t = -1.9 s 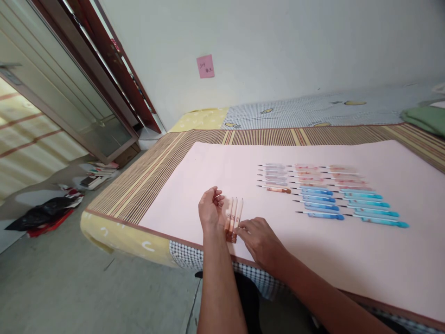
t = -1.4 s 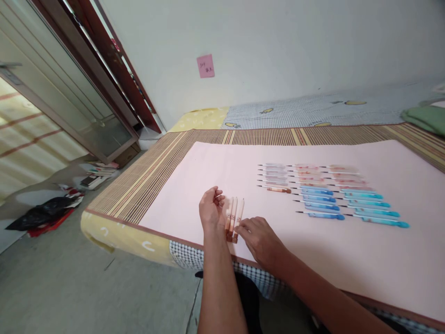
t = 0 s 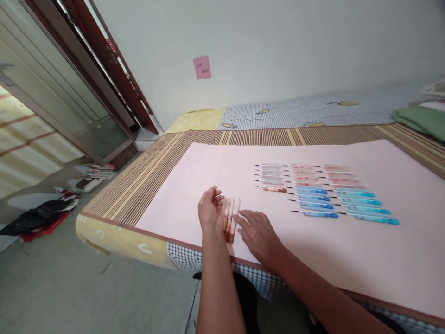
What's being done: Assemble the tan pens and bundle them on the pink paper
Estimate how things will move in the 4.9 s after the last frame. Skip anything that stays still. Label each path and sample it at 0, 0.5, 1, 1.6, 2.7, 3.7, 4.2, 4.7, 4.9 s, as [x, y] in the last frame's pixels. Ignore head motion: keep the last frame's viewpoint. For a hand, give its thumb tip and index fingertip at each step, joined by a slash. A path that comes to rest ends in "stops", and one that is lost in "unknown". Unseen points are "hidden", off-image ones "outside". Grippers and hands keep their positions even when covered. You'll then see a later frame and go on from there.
left hand: [216, 188]/[215, 189] [216, 188]/[216, 189] [215, 188]/[215, 188] [212, 189]/[212, 189] [212, 189]/[212, 189] [223, 200]/[226, 198] [227, 205]/[227, 199] [228, 206]/[229, 198] [227, 203]/[227, 198]
right hand: [242, 227]/[232, 216] [240, 230]/[232, 217] [245, 231]/[232, 219] [235, 244]/[236, 243] [231, 243]/[230, 243] [245, 227]/[240, 229] stops

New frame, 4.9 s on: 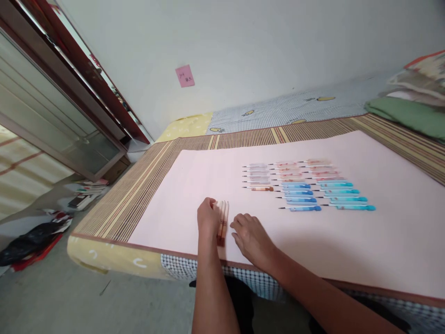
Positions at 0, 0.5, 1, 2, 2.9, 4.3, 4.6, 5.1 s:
tan pen with brown end: [262, 188] [262, 188] [262, 188] [260, 195] [255, 200] [259, 196] stops
tan pen tip section: hidden hidden hidden hidden [242, 194] [238, 190] [235, 190] [225, 189]
left hand: [218, 208]/[218, 203] [208, 192]/[210, 190] [216, 188]/[219, 186] [228, 190]/[231, 188] [244, 191]/[242, 195] [232, 191]/[233, 192] [230, 189]/[231, 190] [221, 186]/[224, 191]
right hand: [235, 232]/[233, 232] [234, 232]/[232, 230] [260, 198]/[254, 193] [264, 193]/[259, 191] [254, 195]/[252, 195] [257, 208]/[255, 206] [241, 211]/[241, 214] [269, 191]/[268, 196]

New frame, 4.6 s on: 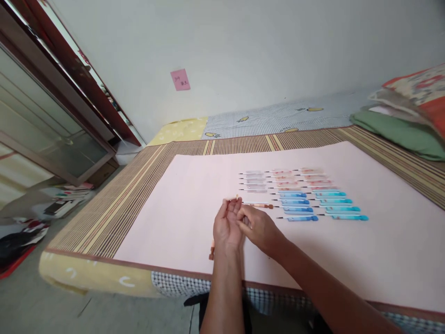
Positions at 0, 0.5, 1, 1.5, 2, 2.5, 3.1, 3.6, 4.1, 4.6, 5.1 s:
white pen refill: [252, 204] [254, 203] [254, 199] [250, 225] [250, 226] [250, 226] [243, 227] [249, 217] [253, 214] [252, 211] [256, 203]
tan pen tip section: [233, 199] [222, 200] [220, 200] [218, 200] [219, 200] [220, 200] [228, 200] [221, 202] [224, 202] [226, 203] [233, 201]
left hand: [227, 199]/[229, 200] [219, 196]/[222, 201] [216, 197]/[218, 201] [213, 198]/[215, 201] [214, 199]/[216, 201] [215, 197]/[217, 202] [221, 197]/[223, 200] [214, 198]/[215, 200] [216, 197]/[217, 202] [219, 195]/[219, 201] [237, 196]/[231, 202]
right hand: [239, 222]/[240, 225] [267, 200]/[266, 205] [267, 201]/[267, 201] [262, 230]/[265, 233] [263, 230]/[265, 234] [262, 231]/[264, 234] [252, 235]/[255, 236] [258, 223]/[260, 228] [263, 221]/[265, 224] [267, 217]/[268, 222] [275, 207]/[269, 206]

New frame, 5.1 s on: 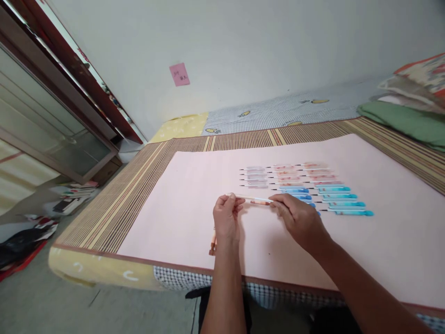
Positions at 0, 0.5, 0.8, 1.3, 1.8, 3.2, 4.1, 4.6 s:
tan pen with brown end: [261, 203] [261, 203] [261, 203] [261, 197] [263, 193] [258, 204] [253, 205] [253, 205]
white pen refill: [254, 199] [251, 197] [239, 191] [241, 193] [238, 193] [243, 201] hidden hidden
left hand: [236, 192]/[231, 198] [240, 196]/[239, 198] [226, 197]/[226, 195] [227, 196]/[229, 196] [221, 195]/[222, 196] [236, 192]/[234, 201] [240, 198]/[240, 189] [244, 199]/[244, 193]
right hand: [275, 203]/[270, 202] [274, 201]/[264, 191] [276, 195]/[270, 195] [257, 197]/[258, 200] [264, 196]/[262, 194] [256, 205]/[254, 206] [257, 208]/[263, 219] [258, 207]/[259, 219]

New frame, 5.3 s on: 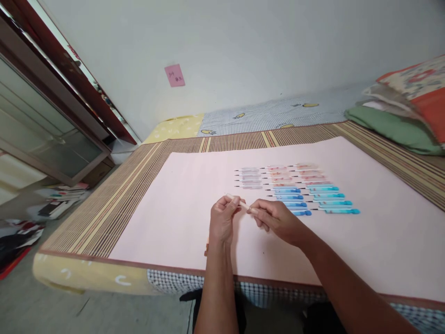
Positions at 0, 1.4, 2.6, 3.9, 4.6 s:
tan pen with brown end: [246, 208] [238, 209] [235, 213] [229, 219] [226, 231]
tan pen tip section: [233, 199] [225, 200] [226, 202] [226, 202] [226, 215]
left hand: [240, 197]/[239, 200] [223, 194]/[224, 193] [225, 195]/[226, 195] [217, 193]/[219, 198] [183, 203]/[185, 203]
right hand: [250, 210]/[252, 217] [255, 224]/[241, 209] [248, 233]/[240, 219] [238, 244]/[238, 247] [230, 254]/[229, 258]

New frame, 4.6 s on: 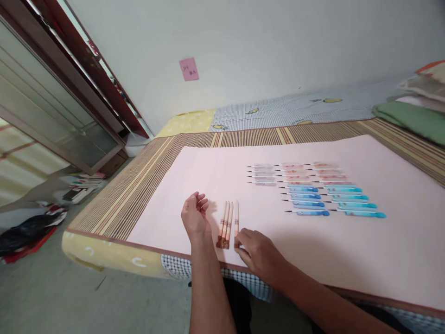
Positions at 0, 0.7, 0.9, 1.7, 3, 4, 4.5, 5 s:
left hand: [196, 194]/[197, 194] [198, 194]/[198, 194] [198, 194]/[199, 194] [199, 194]/[200, 194] [198, 196]/[198, 196] [215, 264]/[228, 244] stops
right hand: [240, 247]/[239, 251] [236, 251]/[234, 255] [236, 251]/[234, 256] [235, 251]/[235, 252] [236, 251]/[224, 245] [234, 246]/[224, 242] [230, 238]/[231, 242] [230, 236]/[228, 235]

